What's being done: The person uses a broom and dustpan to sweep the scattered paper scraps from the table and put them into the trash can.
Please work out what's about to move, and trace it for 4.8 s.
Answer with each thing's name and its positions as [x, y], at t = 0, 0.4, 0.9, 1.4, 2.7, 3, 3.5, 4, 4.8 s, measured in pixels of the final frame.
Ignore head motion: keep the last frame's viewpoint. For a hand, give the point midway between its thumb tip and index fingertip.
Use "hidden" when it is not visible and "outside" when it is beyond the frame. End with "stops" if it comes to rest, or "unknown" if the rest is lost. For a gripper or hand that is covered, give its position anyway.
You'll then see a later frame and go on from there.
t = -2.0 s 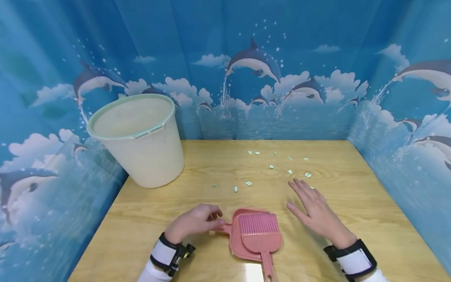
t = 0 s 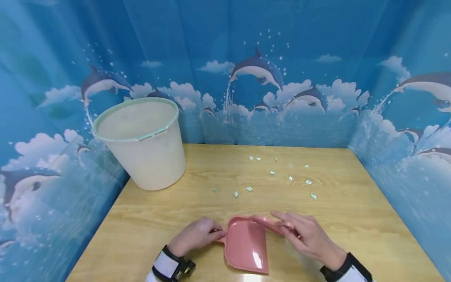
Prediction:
pink dustpan: [245, 244] [243, 242] [242, 239] [241, 227] [242, 223] stops
pink hand broom: [271, 226] [278, 206] [267, 184] [257, 179] [277, 185] [276, 189] [284, 184] [278, 198] [251, 210]
pale green paper scrap: [249, 189] [249, 189] [249, 189] [249, 189] [249, 189] [249, 189] [249, 189] [271, 207] [239, 217]
left hand: [224, 237] [222, 235] [222, 233] [221, 223] stops
right hand: [276, 220] [277, 197] [268, 173] [263, 171] [275, 183] [274, 189] [277, 176] [272, 189] [247, 196]

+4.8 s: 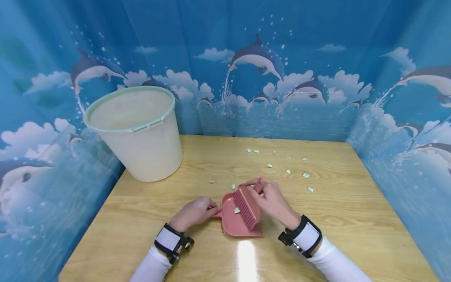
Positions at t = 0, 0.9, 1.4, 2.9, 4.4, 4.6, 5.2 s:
pink hand broom: [249, 204] [232, 171] [249, 173] [266, 176] [271, 201] [267, 204] [256, 207]
pale green paper scrap: [233, 186] [233, 186] [233, 186] [233, 186] [262, 206] [257, 209] [240, 210]
right hand: [245, 191] [233, 161] [251, 163] [265, 176] [263, 195] [259, 195] [251, 195]

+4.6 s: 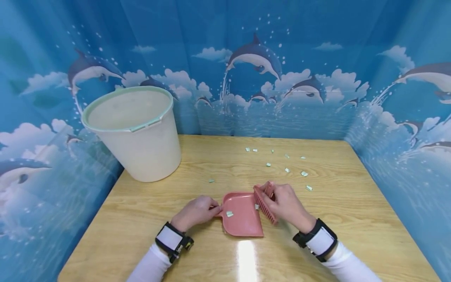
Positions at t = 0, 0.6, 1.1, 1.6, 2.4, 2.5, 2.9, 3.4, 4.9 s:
pink hand broom: [266, 202] [255, 205] [242, 171] [211, 170] [249, 174] [251, 172] [253, 169] [270, 161] [276, 197]
pale green paper scrap: [256, 207] [239, 208] stops
pale green paper scrap: [211, 181] [211, 181] [211, 181] [211, 181] [211, 181] [211, 181] [211, 181] [211, 181] [258, 203]
right hand: [258, 193] [250, 193] [246, 162] [215, 160] [256, 164] [258, 161] [261, 162] [275, 154] [274, 192]

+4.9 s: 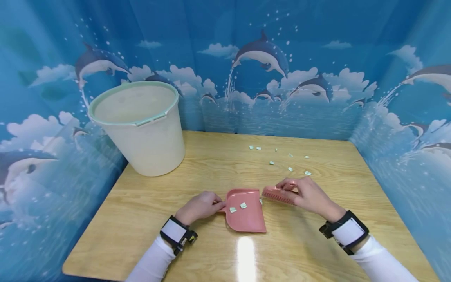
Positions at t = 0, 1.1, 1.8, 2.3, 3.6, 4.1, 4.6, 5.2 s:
pink hand broom: [280, 195] [266, 192] [262, 186] [247, 194] [323, 187] [308, 195] [303, 190] [299, 191]
pale green paper scrap: [261, 201] [259, 202] [246, 203] [243, 207] stops
pale green paper scrap: [312, 187] [312, 187] [312, 187] [312, 187] [311, 187] [295, 195] [285, 200] [285, 200]
right hand: [278, 191] [266, 185] [262, 181] [247, 193] [327, 186] [309, 191] [303, 187] [296, 191]

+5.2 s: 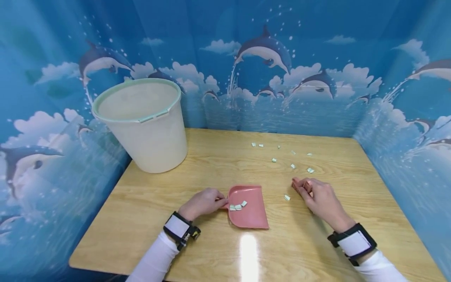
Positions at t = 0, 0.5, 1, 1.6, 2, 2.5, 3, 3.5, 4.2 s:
pink hand broom: [302, 188] [286, 196] [271, 196] [257, 195] [284, 158] [283, 160] [278, 168] [279, 175] [284, 196]
pale green paper scrap: [287, 197] [278, 200] [258, 204] [245, 204] stops
pale green paper scrap: [274, 160] [274, 160] [274, 160] [274, 160] [274, 160] [274, 160] [274, 173] [273, 187] [272, 202]
right hand: [298, 188] [287, 190] [274, 184] [259, 181] [285, 155] [282, 159] [276, 167] [277, 175] [282, 194]

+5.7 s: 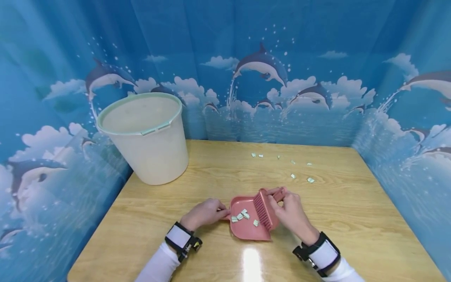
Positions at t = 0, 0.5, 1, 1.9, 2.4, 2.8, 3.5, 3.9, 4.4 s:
pink dustpan: [247, 218] [245, 217] [234, 212] [202, 182] [197, 156] [195, 144] [166, 109] [148, 106] [143, 107]
pink hand broom: [267, 207] [259, 210] [279, 211] [282, 216] stops
pale green paper scrap: [235, 219] [235, 219] [220, 215] [190, 188] [184, 164] [183, 152] [154, 120] [138, 115] [142, 121]
pale green paper scrap: [240, 216] [240, 216] [225, 211] [194, 184] [189, 158] [188, 146] [158, 114] [141, 111] [146, 118]
pale green paper scrap: [244, 211] [244, 211] [229, 206] [197, 179] [192, 153] [191, 141] [161, 108] [142, 105] [140, 109]
pale green paper scrap: [247, 215] [247, 215] [232, 209] [200, 182] [196, 156] [195, 144] [164, 111] [147, 107] [145, 111]
pale green paper scrap: [256, 222] [246, 226] [232, 220] [202, 190] [198, 166] [198, 154] [173, 126] [157, 119] [154, 122]
left hand: [228, 216] [227, 216] [215, 210] [179, 187] [172, 164] [170, 150] [140, 120] [124, 114] [123, 118]
right hand: [270, 201] [259, 197] [283, 200] [286, 204] stops

